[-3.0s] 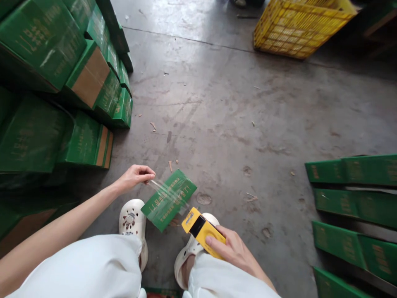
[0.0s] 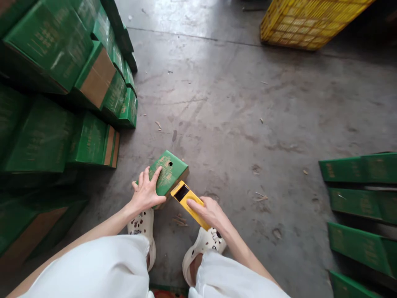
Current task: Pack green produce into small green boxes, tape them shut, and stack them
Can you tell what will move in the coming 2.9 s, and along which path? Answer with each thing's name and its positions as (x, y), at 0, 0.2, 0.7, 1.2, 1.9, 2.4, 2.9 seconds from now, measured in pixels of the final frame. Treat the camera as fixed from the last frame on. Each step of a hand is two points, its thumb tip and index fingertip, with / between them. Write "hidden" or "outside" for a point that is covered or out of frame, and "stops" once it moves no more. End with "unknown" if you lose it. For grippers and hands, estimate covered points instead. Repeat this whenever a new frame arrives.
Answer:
taped green cardboard box: (164, 176) (172, 185) (164, 169) (160, 170) (158, 167) (162, 167) (165, 168)
yellow tape dispenser: (190, 204) (198, 210) (168, 184) (197, 213) (181, 191) (184, 190) (185, 190)
left hand: (163, 198)/(161, 169) (166, 203)/(164, 174) (161, 193)/(152, 164) (157, 188)/(153, 162) (154, 184)/(151, 157) (159, 186)/(157, 158) (162, 186)/(161, 158)
right hand: (189, 201)/(195, 211) (193, 205)/(201, 215) (165, 180)/(174, 190) (193, 206)/(199, 218) (172, 182)/(175, 190) (174, 181)/(178, 190) (175, 180)/(180, 185)

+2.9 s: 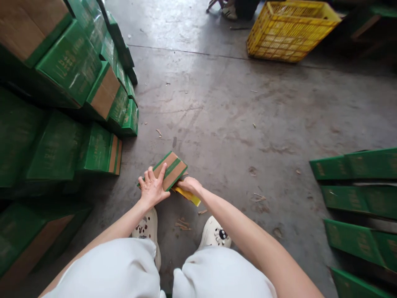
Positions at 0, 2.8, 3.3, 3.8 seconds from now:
taped green cardboard box: (167, 173) outside outside hidden
right hand: (177, 184)/(182, 189) outside outside unknown

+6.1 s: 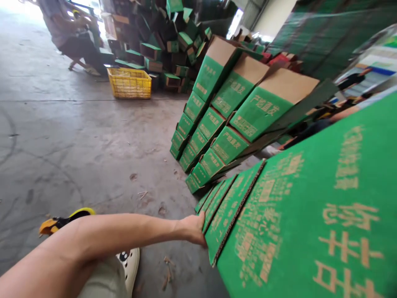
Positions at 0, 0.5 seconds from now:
stack of open green boxes: (293, 186) (282, 177)

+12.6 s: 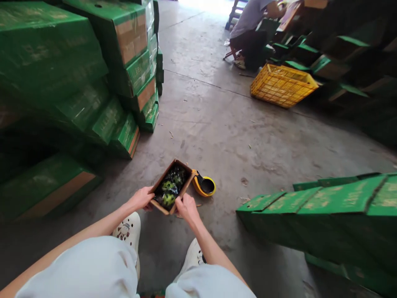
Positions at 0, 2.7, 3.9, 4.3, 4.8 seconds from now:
open green box of produce: (172, 187) (162, 206) stops
left hand: (156, 195)/(158, 191) (131, 212)/(132, 201) (150, 205)/(144, 193) (146, 199)/(138, 189) (145, 198)/(139, 191)
right hand: (176, 197)/(174, 201) (200, 222)/(199, 226) (168, 211)/(171, 210) (148, 217)/(145, 200) (153, 203)/(154, 205)

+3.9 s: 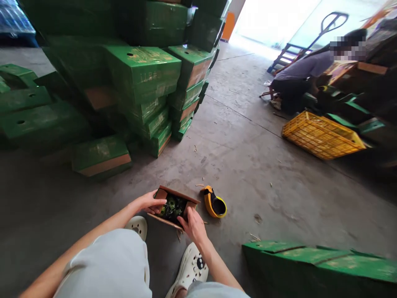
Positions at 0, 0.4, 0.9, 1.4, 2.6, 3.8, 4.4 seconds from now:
left hand: (168, 203)/(161, 191) (164, 196)/(158, 186) (164, 195)/(157, 188) (165, 197)/(159, 186) (168, 207)/(161, 190) (166, 196)/(164, 191) (162, 202)/(164, 192)
right hand: (179, 215)/(183, 215) (160, 213)/(162, 197) (168, 203)/(168, 205) (162, 207)/(165, 202) (197, 206)/(195, 209) (172, 199)/(172, 204) (164, 210)/(166, 202)

